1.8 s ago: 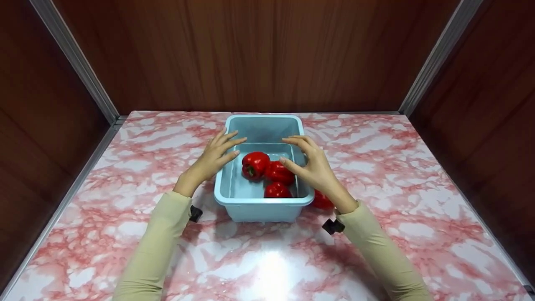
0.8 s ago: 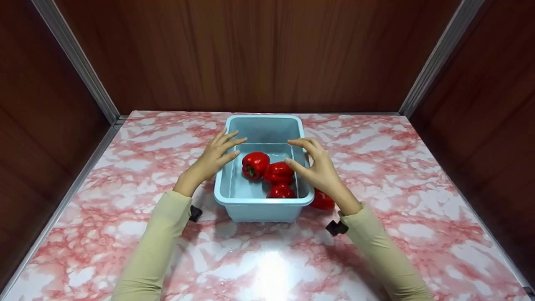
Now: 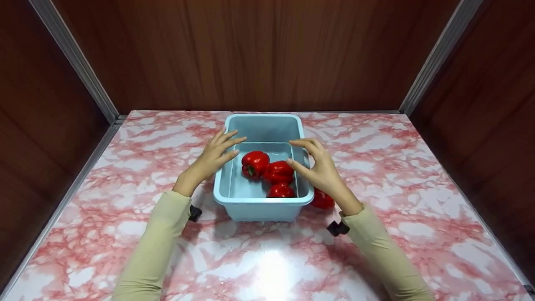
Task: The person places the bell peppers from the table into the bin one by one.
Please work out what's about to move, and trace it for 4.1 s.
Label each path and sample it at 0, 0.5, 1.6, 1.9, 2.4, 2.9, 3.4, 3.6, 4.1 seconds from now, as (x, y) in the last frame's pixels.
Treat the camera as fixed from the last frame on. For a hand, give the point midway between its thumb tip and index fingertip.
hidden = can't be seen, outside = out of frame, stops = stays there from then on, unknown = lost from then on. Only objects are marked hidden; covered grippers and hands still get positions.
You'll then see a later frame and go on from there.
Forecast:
right hand: (293, 150) (295, 151) (301, 151) (303, 151) (306, 150) (308, 151) (310, 152) (311, 152) (314, 152)

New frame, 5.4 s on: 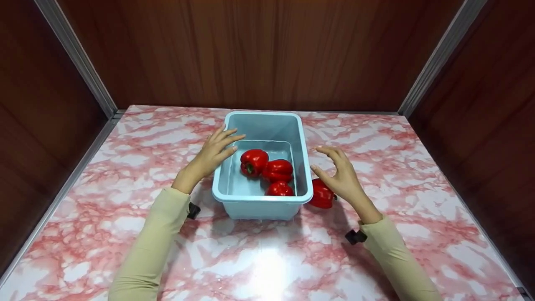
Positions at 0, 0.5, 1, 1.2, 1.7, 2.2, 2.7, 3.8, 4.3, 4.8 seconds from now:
right hand: (318, 156) (317, 159) (317, 161) (317, 163) (316, 166) (316, 170) (315, 174) (313, 180) stops

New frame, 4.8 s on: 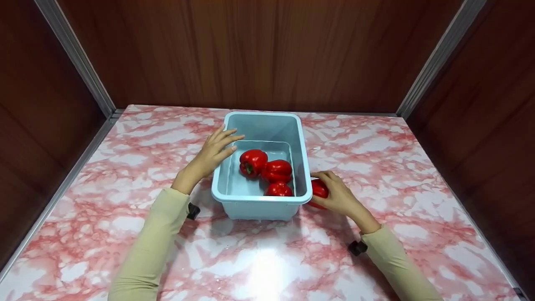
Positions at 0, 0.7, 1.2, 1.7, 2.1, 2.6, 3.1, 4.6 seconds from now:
red bell pepper: (318, 190) (319, 190) (319, 190) (319, 190) (320, 188) (321, 185) (321, 184) (324, 180)
right hand: (312, 183) (313, 185) (313, 187) (314, 186) (315, 183) (317, 180) (317, 179) (320, 174)

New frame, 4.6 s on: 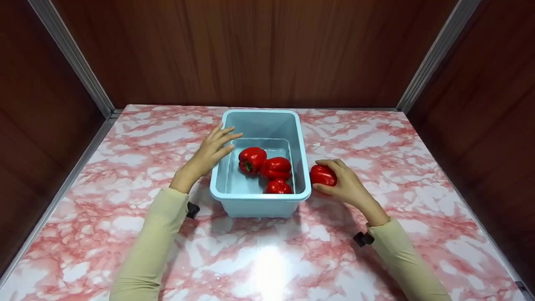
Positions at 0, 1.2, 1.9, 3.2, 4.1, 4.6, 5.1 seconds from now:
red bell pepper: (323, 176) (321, 173) (322, 169) (323, 165) (323, 163) stops
right hand: (319, 171) (318, 168) (318, 164) (319, 160) (320, 157) stops

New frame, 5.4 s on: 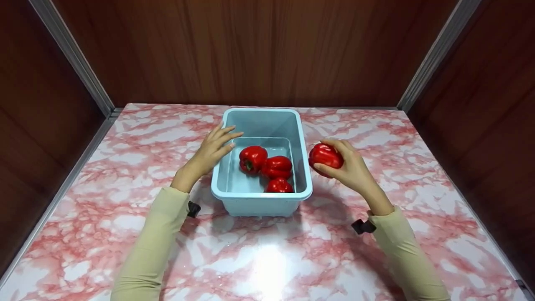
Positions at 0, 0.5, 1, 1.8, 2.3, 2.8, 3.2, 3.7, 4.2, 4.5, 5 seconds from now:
red bell pepper: (325, 157) (326, 156) (326, 155) (327, 152) (326, 150) (326, 148) (324, 147) (323, 147) (320, 145) (318, 145) (313, 145)
right hand: (322, 151) (323, 149) (323, 148) (324, 145) (323, 143) (323, 141) (321, 140) (319, 140) (316, 138) (314, 138) (310, 139)

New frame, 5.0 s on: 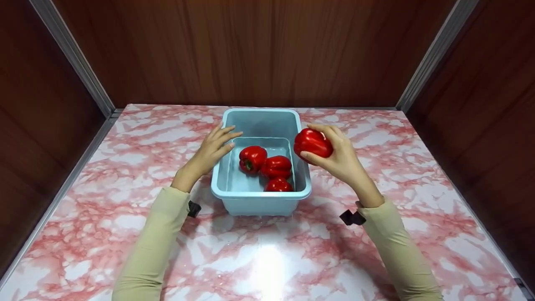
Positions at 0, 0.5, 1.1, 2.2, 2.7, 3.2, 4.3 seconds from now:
red bell pepper: (313, 145) (310, 145) (306, 146) (301, 145) (299, 145) (296, 145) (290, 146)
right hand: (309, 138) (306, 139) (303, 139) (297, 138) (295, 138) (292, 139) (285, 141)

